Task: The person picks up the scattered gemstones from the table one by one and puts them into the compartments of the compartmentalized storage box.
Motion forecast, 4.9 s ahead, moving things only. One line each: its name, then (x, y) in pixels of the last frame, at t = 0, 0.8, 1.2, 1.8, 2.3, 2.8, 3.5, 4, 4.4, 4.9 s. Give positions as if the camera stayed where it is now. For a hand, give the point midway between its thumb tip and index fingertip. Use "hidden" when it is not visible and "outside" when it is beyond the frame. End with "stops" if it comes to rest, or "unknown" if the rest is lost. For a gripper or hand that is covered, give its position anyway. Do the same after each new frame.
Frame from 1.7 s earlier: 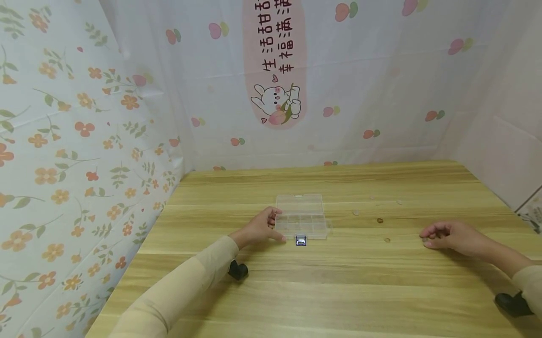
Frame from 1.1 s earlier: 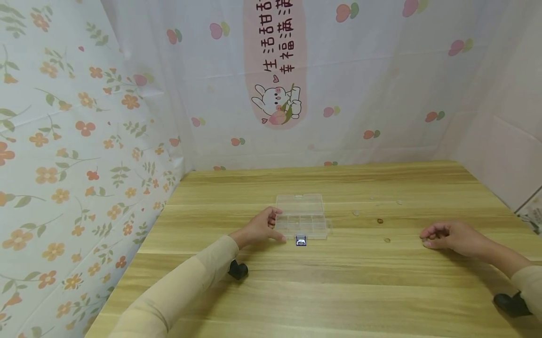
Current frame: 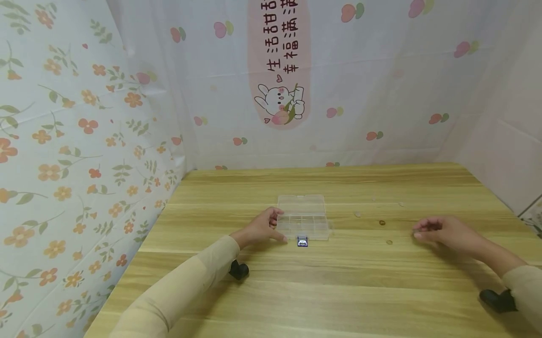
small grayish translucent gemstone: (414, 232) (385, 221) (370, 217) (350, 212) (333, 209) (322, 209) (313, 212) (309, 216) stops
right hand: (418, 234) (389, 224) (374, 219) (353, 214) (338, 211) (325, 211) (315, 214) (313, 219) stops

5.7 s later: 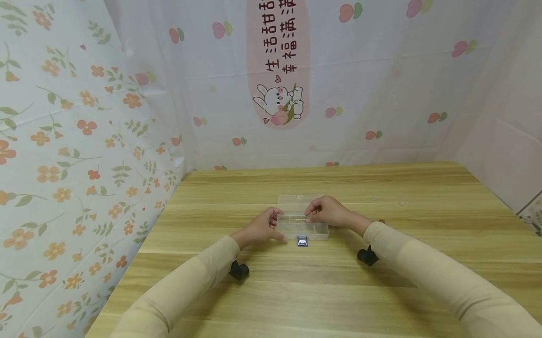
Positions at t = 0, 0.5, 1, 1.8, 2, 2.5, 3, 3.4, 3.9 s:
right hand: (309, 220) (312, 216) (327, 204) (370, 193) (380, 192) (397, 193) (404, 195) (405, 198) (403, 202)

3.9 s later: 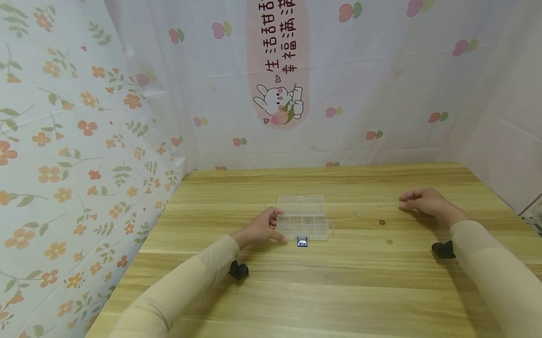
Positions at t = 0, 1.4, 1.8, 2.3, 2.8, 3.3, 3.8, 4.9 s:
small clear gemstone: (401, 204) (401, 204) (399, 202) (394, 200) (386, 197) (372, 197) (357, 199) (331, 208)
right hand: (404, 202) (403, 205) (401, 203) (398, 200) (389, 197) (375, 197) (360, 199) (334, 210)

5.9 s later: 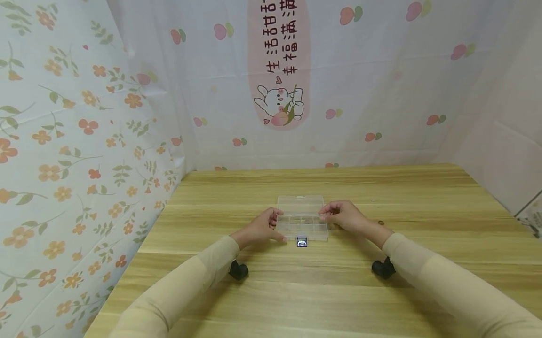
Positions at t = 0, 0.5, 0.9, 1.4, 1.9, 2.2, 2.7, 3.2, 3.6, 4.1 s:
right hand: (324, 218) (322, 220) (322, 220) (322, 220) (329, 214) (337, 211) (358, 206) (376, 210) (382, 214) (382, 220)

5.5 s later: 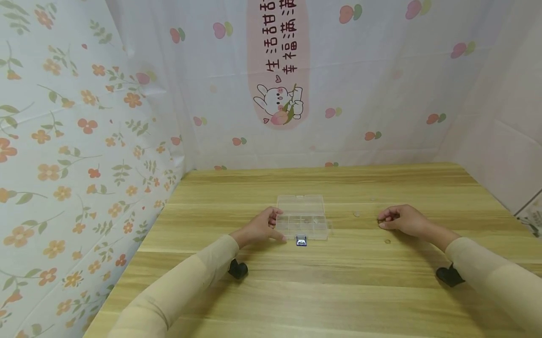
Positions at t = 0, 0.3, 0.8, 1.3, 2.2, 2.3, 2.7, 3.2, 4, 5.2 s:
small brown gemstone: (379, 221) (380, 220) (372, 216) (349, 208) (309, 211) (304, 212) (294, 218) (286, 220) (283, 225) hidden
right hand: (382, 224) (382, 224) (374, 217) (351, 210) (311, 215) (307, 216) (296, 220) (288, 223) (285, 229) (284, 230)

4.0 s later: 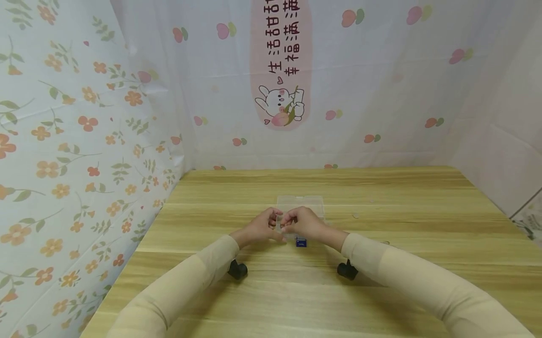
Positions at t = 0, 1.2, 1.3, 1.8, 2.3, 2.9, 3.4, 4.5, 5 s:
right hand: (285, 230) (284, 231) (284, 230) (295, 220) (320, 216) (348, 216) (372, 220) (389, 240) (388, 243)

